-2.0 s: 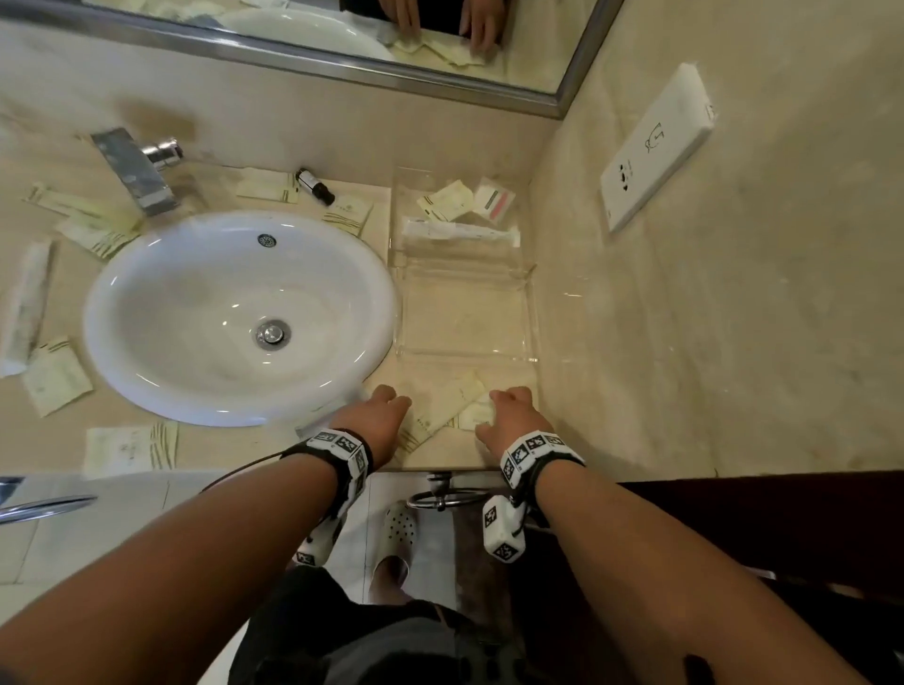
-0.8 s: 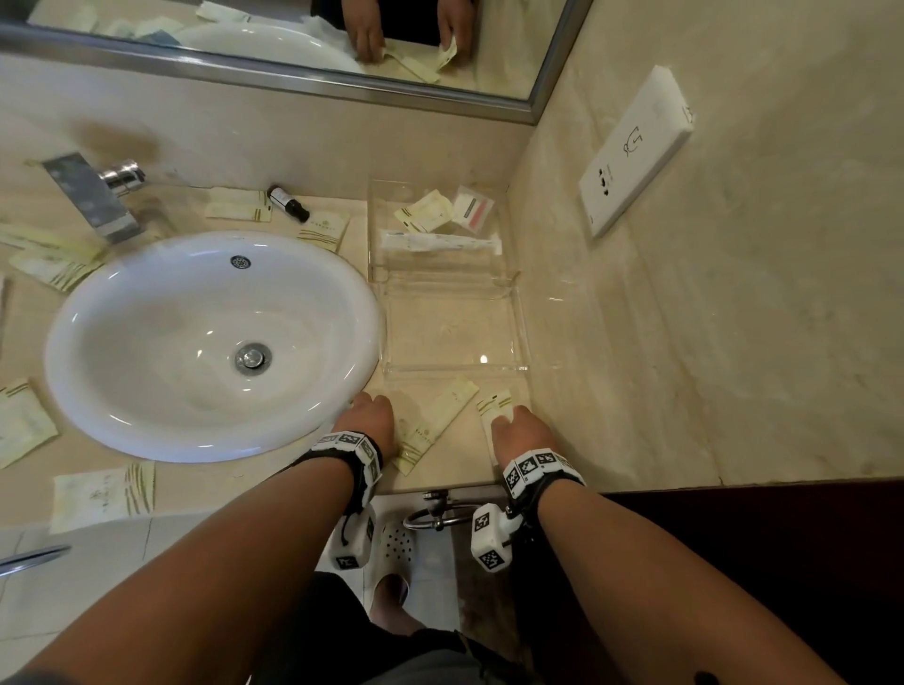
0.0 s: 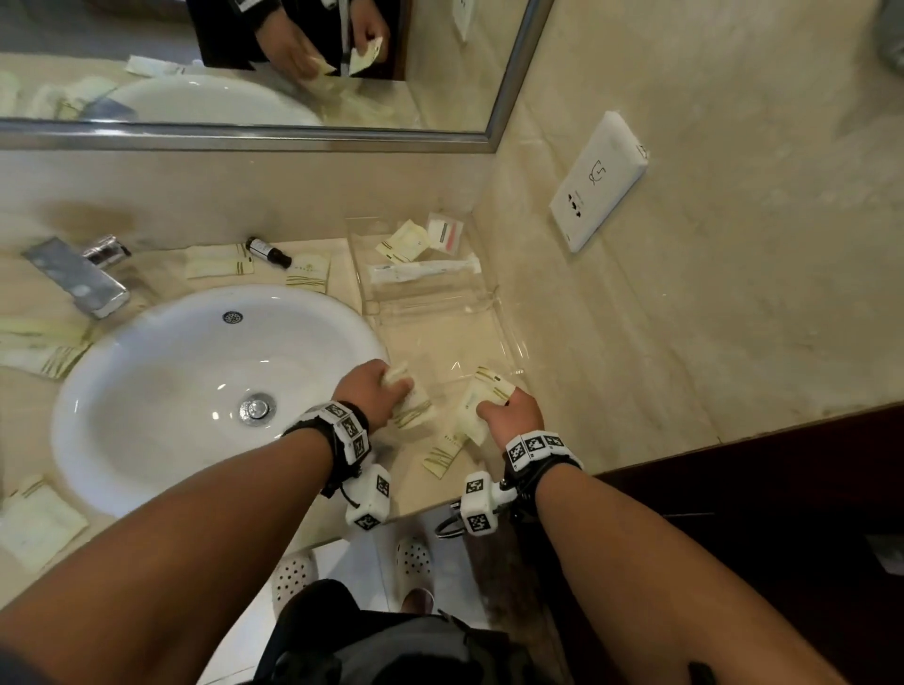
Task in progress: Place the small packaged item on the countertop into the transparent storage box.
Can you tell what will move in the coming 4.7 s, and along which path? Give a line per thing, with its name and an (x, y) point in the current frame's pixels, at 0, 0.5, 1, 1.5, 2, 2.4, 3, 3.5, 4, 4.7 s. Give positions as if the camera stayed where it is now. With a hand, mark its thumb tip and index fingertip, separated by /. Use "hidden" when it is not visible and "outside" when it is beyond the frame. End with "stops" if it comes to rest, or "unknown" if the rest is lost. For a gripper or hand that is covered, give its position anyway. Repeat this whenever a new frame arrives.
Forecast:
small cream striped packet: (483, 403) (450, 357) (427, 319) (415, 324) (418, 325) (425, 321) (413, 328) (410, 332) (419, 331) (412, 340)
small cream striped packet: (408, 397) (367, 348) (352, 281) (373, 303) (401, 300) (466, 329) (460, 331) (456, 327) (457, 320) (468, 321)
left hand: (412, 379)/(393, 392) (351, 341)/(354, 351) (333, 299)/(341, 289) (352, 306)/(354, 304) (382, 303)/(377, 307) (426, 334)/(422, 325) (416, 361)/(415, 359) (413, 362)/(409, 359) (416, 325)/(413, 315) (395, 243)/(382, 228)
right hand: (483, 411)/(480, 401) (473, 367)/(479, 371) (446, 340)/(450, 342) (430, 342)/(433, 345) (448, 291)/(443, 322) (480, 328)/(479, 329) (466, 333)/(479, 311) (455, 349)/(445, 328) (452, 313)/(445, 297) (433, 234)/(433, 218)

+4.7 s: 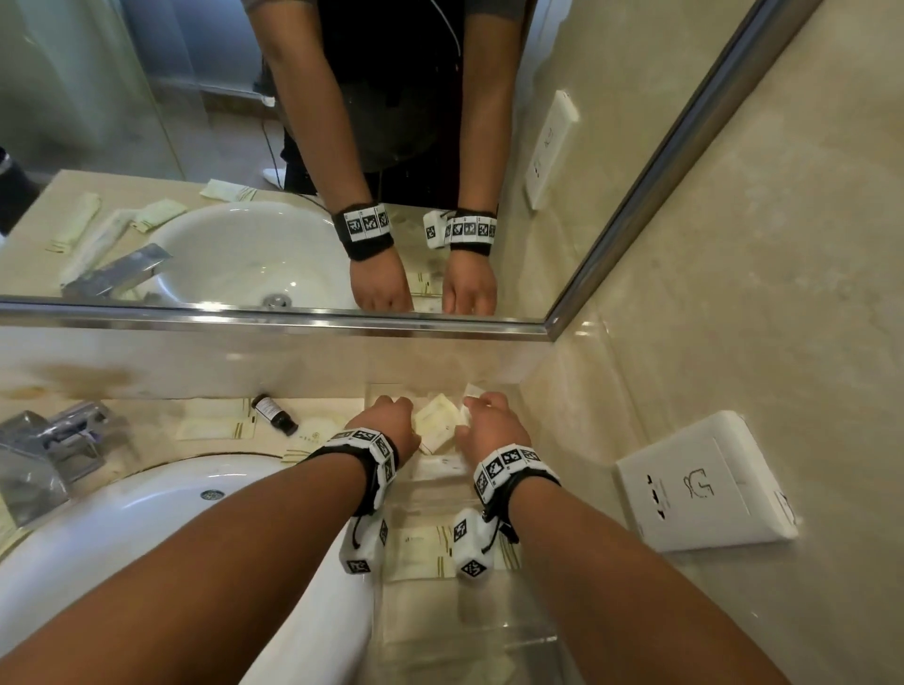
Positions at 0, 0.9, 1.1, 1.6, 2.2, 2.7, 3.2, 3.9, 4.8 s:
small yellow striped packet: (435, 421) (441, 415) (442, 410) (409, 390) (403, 438) (409, 478) (443, 510) (480, 543) (484, 542)
small white packet with pink stripe: (472, 398) (477, 404) (476, 403) (469, 396) (425, 548) (411, 562) (416, 570) (434, 560) (435, 554)
left hand: (416, 435)/(406, 406) (421, 411)/(417, 415) (422, 401)/(418, 408) (377, 388)/(382, 390) (371, 437)/(374, 437) (378, 471)/(381, 474) (412, 500)/(419, 501) (433, 555)/(423, 538) (422, 578)/(417, 574)
right hand: (464, 427)/(469, 400) (467, 425)/(502, 398) (463, 423)/(499, 403) (485, 391)/(484, 413) (451, 545)/(445, 560) (437, 550)/(450, 579) (461, 512)/(457, 509) (512, 545)/(503, 545) (505, 553)/(526, 539)

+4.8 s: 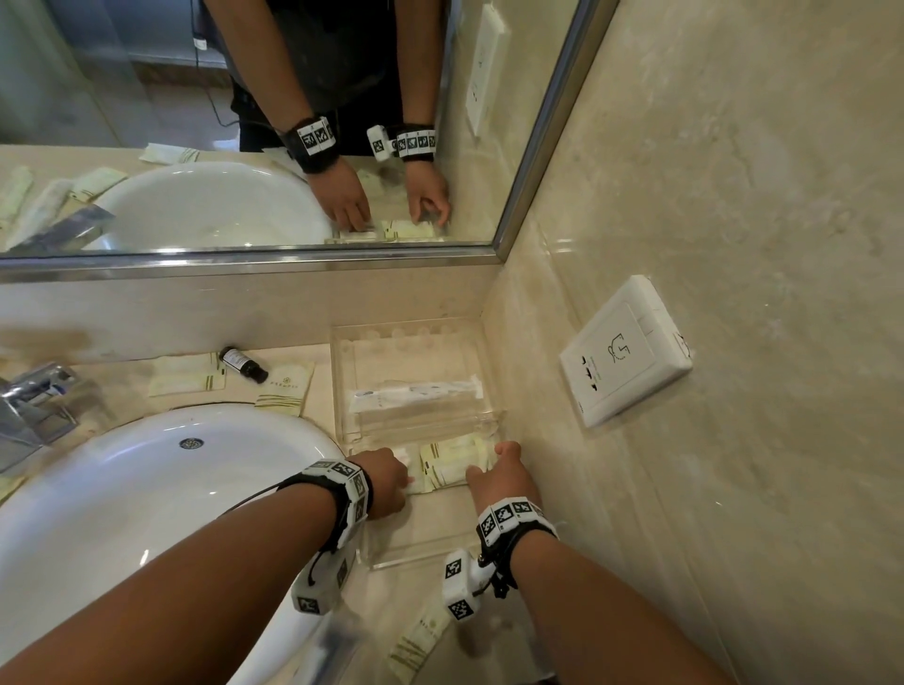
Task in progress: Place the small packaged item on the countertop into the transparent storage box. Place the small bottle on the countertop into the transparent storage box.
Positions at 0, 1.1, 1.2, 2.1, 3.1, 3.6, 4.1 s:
small cream striped packet: (186, 374) (186, 374) (186, 374) (186, 374) (184, 393) (191, 400) (222, 387)
small cream striped packet: (284, 388) (284, 388) (284, 388) (284, 388) (281, 385) (270, 411) (282, 409)
left hand: (398, 489)/(395, 490) (317, 462)/(329, 454) (286, 461)/(299, 447) (196, 414)/(197, 388) (208, 413)/(191, 382) (175, 422)/(181, 402) (193, 404)/(203, 389)
right hand: (476, 464)/(495, 451) (370, 449)/(368, 465) (334, 452)/(330, 460) (250, 435)/(253, 394) (274, 422)/(259, 397) (267, 413)/(268, 404) (296, 391)/(290, 383)

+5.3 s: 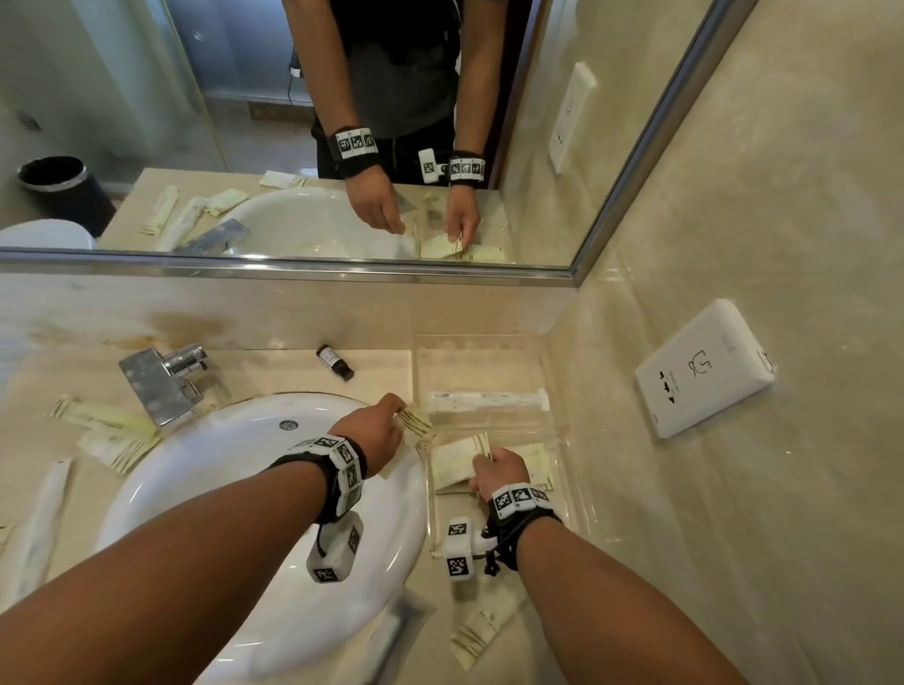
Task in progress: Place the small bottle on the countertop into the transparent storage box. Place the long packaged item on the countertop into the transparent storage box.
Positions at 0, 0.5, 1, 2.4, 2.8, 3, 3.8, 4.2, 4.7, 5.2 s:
small cream striped packet: (412, 421) (437, 425) (481, 427) (527, 462) stops
left hand: (396, 422)/(399, 408) (425, 424)/(422, 416) (465, 420)/(474, 405) (455, 497)/(453, 480) (428, 468)/(429, 448) (374, 467)/(378, 457) outside outside outside/(19, 634) outside/(80, 603)
right hand: (481, 459)/(478, 460) (491, 467)/(503, 443) (476, 462)/(483, 459) (528, 471)/(517, 466) (491, 457)/(484, 448) (456, 458)/(448, 449) (150, 578)/(144, 558) (106, 594)/(100, 574) outside/(124, 676) outside/(142, 679)

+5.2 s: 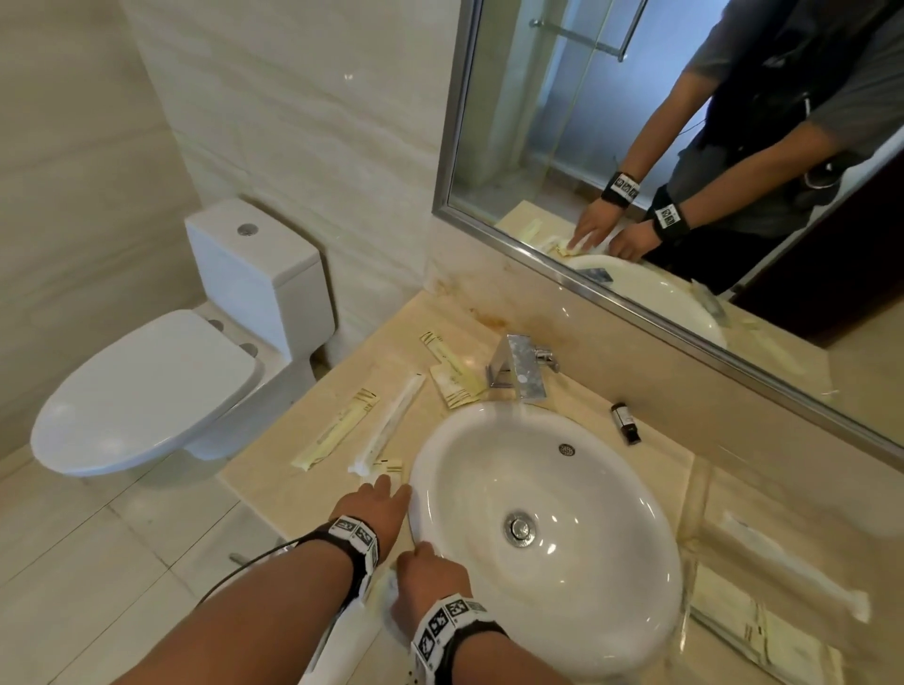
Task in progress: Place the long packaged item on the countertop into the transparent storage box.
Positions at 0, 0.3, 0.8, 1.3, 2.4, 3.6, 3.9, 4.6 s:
small cream striped packet: (394, 600) (418, 576) (465, 534) (522, 524) (809, 663) (801, 655) stops
small cream striped packet: (386, 477) (386, 479) (404, 480) (425, 481) (755, 596) (759, 613) (751, 611) (742, 608)
left hand: (378, 532)/(403, 481) (386, 524)/(398, 491) (380, 500)/(392, 485) (402, 471)/(422, 480) (738, 568)/(763, 585) (746, 578)/(768, 589) (744, 587)/(760, 586) (742, 620)/(748, 616)
right hand: (408, 591)/(410, 569) (426, 568)/(435, 549) (478, 521)/(484, 536) (544, 520)/(538, 536) outside outside (780, 640)/(773, 614) (740, 644)/(739, 617)

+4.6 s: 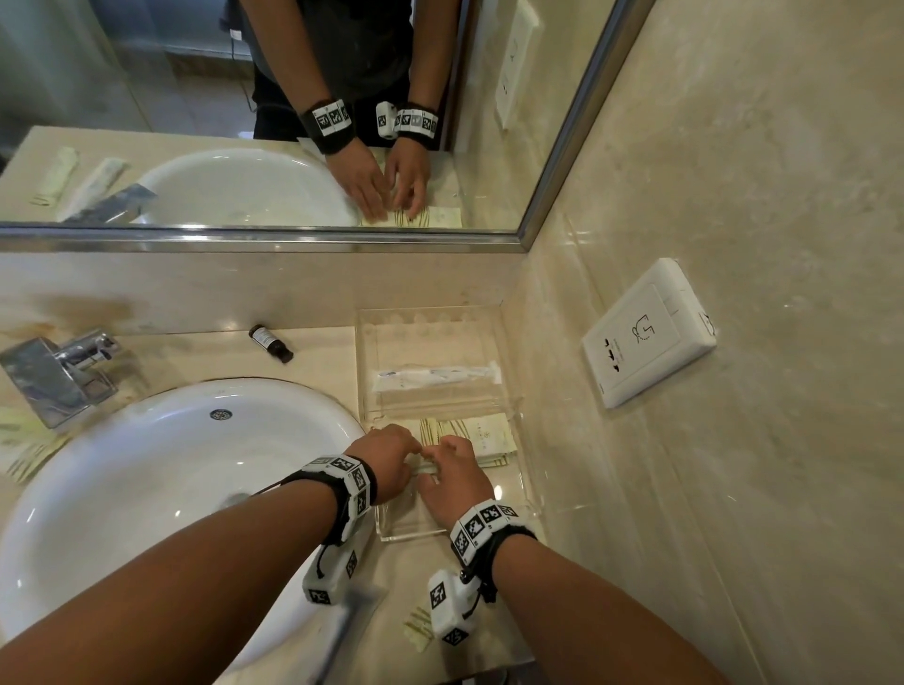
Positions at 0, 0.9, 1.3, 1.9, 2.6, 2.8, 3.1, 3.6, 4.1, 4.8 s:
small cream striped packet: (25, 455) (25, 455) (25, 455) (25, 455) (25, 455) (25, 455) (25, 455) (7, 445) outside (73, 465)
left hand: (407, 462)/(420, 449) (414, 485)/(439, 475) (407, 494)/(429, 469) (390, 472)/(401, 448) (121, 484)/(134, 462) (7, 505)/(24, 482) outside outside outside (22, 485)/(34, 481)
right hand: (423, 476)/(423, 450) (480, 456)/(479, 456) (465, 459)/(465, 440) (439, 449)/(439, 424) (170, 484)/(162, 471) (68, 508)/(65, 496) outside outside/(20, 477) outside (83, 468)/(88, 474)

